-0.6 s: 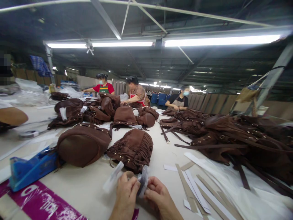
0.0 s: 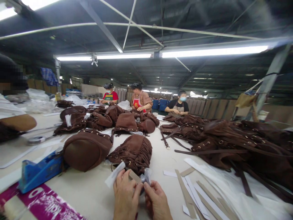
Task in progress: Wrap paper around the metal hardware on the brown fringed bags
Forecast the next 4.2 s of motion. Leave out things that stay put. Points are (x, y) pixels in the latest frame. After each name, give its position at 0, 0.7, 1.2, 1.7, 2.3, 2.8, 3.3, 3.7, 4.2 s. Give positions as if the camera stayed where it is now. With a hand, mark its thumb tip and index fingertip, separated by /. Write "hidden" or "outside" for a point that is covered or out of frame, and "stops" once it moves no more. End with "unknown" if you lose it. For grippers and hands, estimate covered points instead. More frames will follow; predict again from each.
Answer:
plastic-wrapped coiled strap: (146, 180) (143, 179) (139, 181) (139, 184) (138, 185) (140, 188) (141, 187) (143, 186) (147, 181)
tan and white paper strip: (136, 178) (141, 186) (140, 176) (140, 178) (139, 181) (140, 185) (139, 185) (142, 183) (146, 185)
left hand: (140, 184)/(139, 189) (142, 179)/(141, 183) (138, 180)/(140, 188) (139, 180)/(140, 187) (139, 180)/(140, 187) (142, 183)/(142, 186) (141, 185)/(142, 185) (144, 183)/(142, 187) (147, 182)/(145, 187)
right hand: (146, 182)/(148, 188) (145, 202)/(145, 178) (142, 185)/(140, 188) (140, 180)/(143, 186) (142, 180)/(137, 178) (144, 186)/(138, 187) (145, 188)/(139, 188) (148, 196)/(141, 187) (147, 185)/(151, 195)

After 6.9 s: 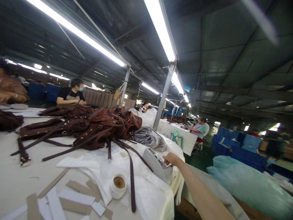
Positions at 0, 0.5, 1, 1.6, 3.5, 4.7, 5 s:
right hand: (162, 157)/(163, 158) (172, 154)/(173, 152) unknown

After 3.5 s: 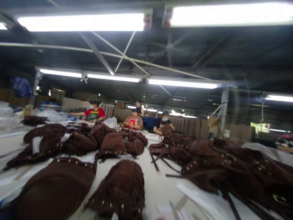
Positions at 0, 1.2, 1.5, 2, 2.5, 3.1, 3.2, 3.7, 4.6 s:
brown fringed bag: (120, 189) (120, 189) (120, 189) (120, 189) (120, 189) (120, 189) (120, 189) (129, 190) (129, 190)
plastic-wrapped coiled strap: hidden outside outside outside outside outside outside (160, 209) (146, 207)
tan and white paper strip: hidden outside outside outside outside outside outside (160, 212) hidden
right hand: (143, 202)/(143, 198) outside outside outside outside outside outside outside/(156, 205) outside

